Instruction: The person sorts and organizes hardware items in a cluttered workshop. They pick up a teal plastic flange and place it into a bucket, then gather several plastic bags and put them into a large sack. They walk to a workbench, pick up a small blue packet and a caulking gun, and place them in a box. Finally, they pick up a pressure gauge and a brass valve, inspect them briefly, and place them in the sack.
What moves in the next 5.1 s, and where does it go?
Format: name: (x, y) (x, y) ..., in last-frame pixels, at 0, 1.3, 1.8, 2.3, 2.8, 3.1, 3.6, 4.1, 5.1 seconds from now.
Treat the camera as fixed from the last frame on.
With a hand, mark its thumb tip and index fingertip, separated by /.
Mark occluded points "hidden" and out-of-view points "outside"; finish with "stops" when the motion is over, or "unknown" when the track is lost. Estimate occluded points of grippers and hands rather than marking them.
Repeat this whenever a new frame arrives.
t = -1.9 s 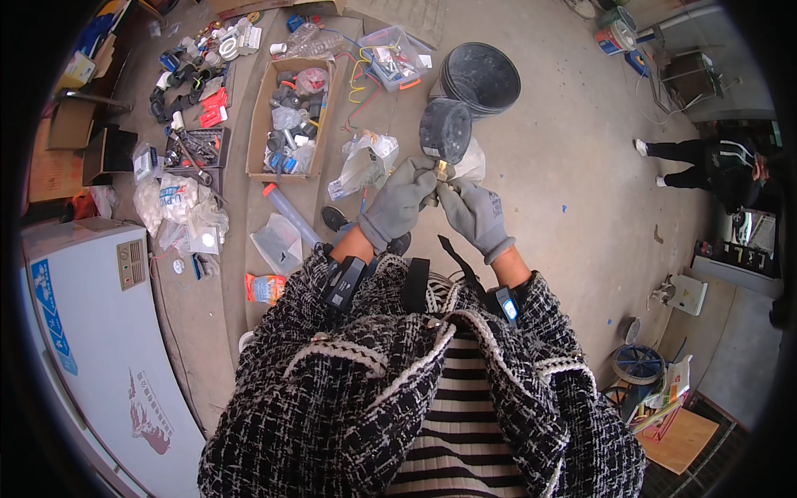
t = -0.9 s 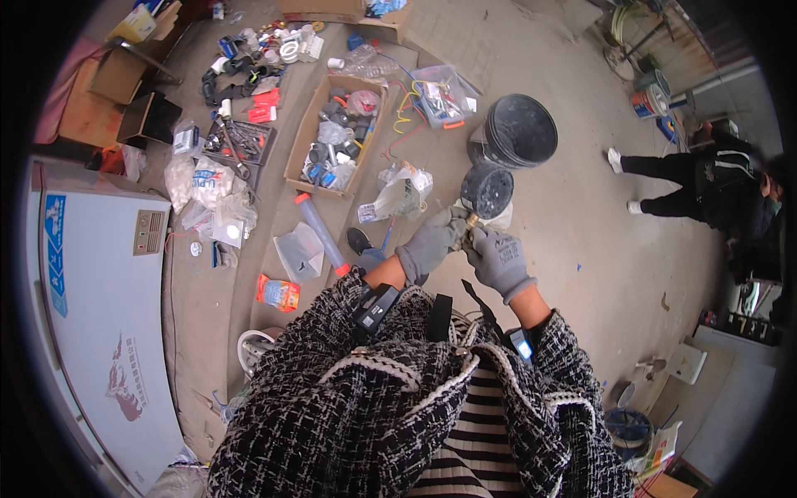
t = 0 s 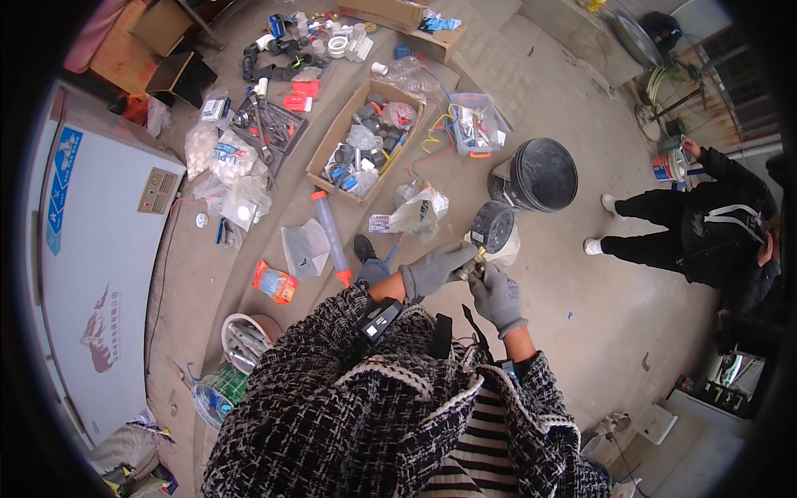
pressure gauge with brass valve: (491, 230) (363, 217) (409, 220) (412, 197) (401, 217) (352, 260) (290, 322) (258, 335) (237, 420)
left hand: (472, 268)/(480, 259) (368, 239)/(370, 244) (398, 256)/(393, 251) (397, 236)/(397, 228) (352, 350)/(356, 345) (354, 385)/(354, 378) (335, 416)/(338, 408) (326, 428)/(331, 420) outside/(344, 497)
right hand: (472, 280)/(478, 275) (460, 275)/(460, 263) (415, 226)/(416, 224) (426, 223)/(420, 213) (405, 213)/(408, 229) (355, 256)/(358, 262) (288, 321)/(294, 320) (255, 333)/(260, 330) (236, 420)/(239, 417)

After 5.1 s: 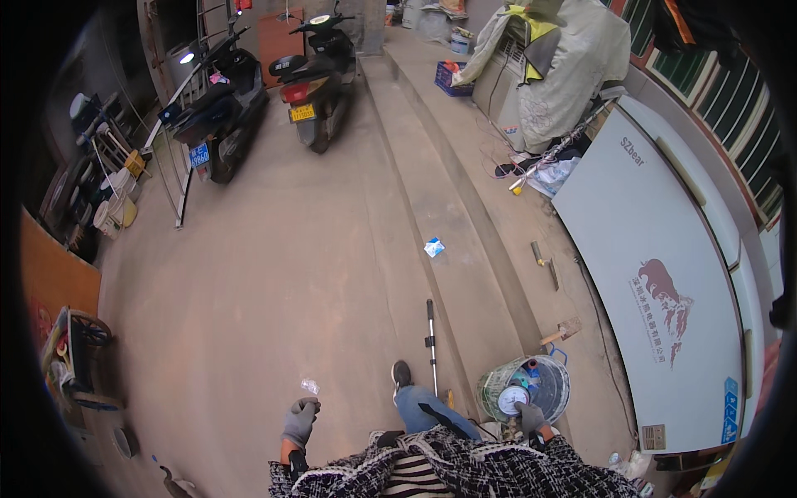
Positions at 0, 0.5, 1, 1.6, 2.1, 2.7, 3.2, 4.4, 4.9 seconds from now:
pressure gauge with brass valve: (513, 401) (490, 272) (464, 212) (453, 112) (455, 71) (461, 55) (459, 24) outside outside
left hand: (311, 403)/(315, 401) (314, 270)/(316, 272) (313, 156)/(315, 160) (359, 92)/(361, 95) (375, 63)/(376, 65) (396, 33)/(396, 36) (395, 17)/(395, 20) (422, 3)/(422, 6) (423, 2)/(422, 5)
right hand: (516, 405)/(514, 406) (491, 273)/(489, 279) (465, 212)/(463, 216) (454, 110)/(454, 114) (456, 69)/(456, 73) (462, 54)/(461, 56) (460, 23)/(459, 25) outside outside

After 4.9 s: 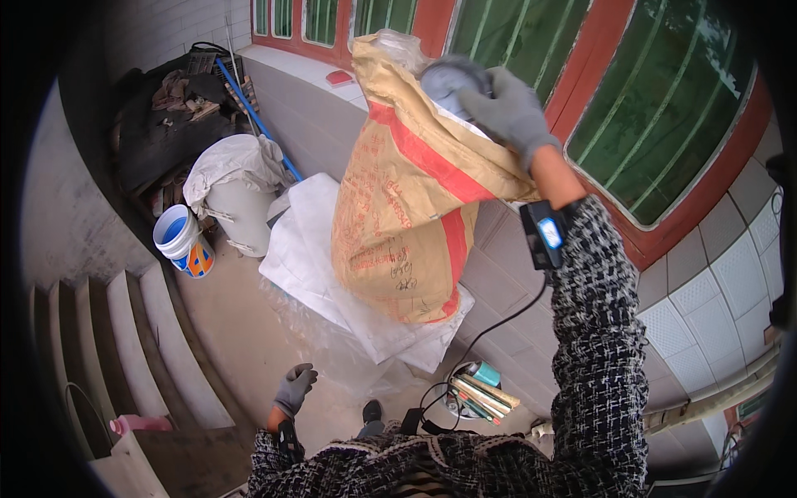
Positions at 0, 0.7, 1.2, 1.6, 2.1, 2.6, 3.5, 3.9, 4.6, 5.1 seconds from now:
left hand: (310, 372)/(312, 368) (358, 362)/(360, 365) (447, 442)/(444, 443) outside outside outside unknown
right hand: (467, 95)/(485, 89) (553, 280)/(550, 283) outside outside outside outside unknown

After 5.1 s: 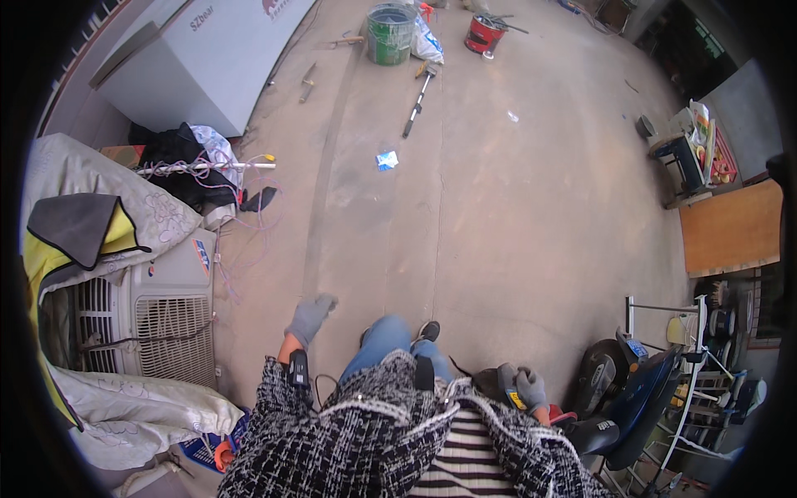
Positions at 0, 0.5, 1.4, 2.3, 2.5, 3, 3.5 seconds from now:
yellow measuring wheel with telescopic handle: (418, 100) (418, 100) (418, 100) (418, 100) (418, 100) (425, 91) (440, 58)
left hand: (330, 298)/(336, 302) (391, 218)/(394, 224) (410, 127)/(411, 134) (394, 142)/(396, 151) (401, 164)/(403, 171) (387, 171)/(388, 178) (373, 122)/(373, 128)
right hand: (520, 371)/(517, 369) (552, 317)/(548, 315) (547, 175)/(545, 177) (442, 98)/(443, 101) (423, 114)/(422, 115) (410, 124)/(414, 128) (450, 88)/(447, 88)

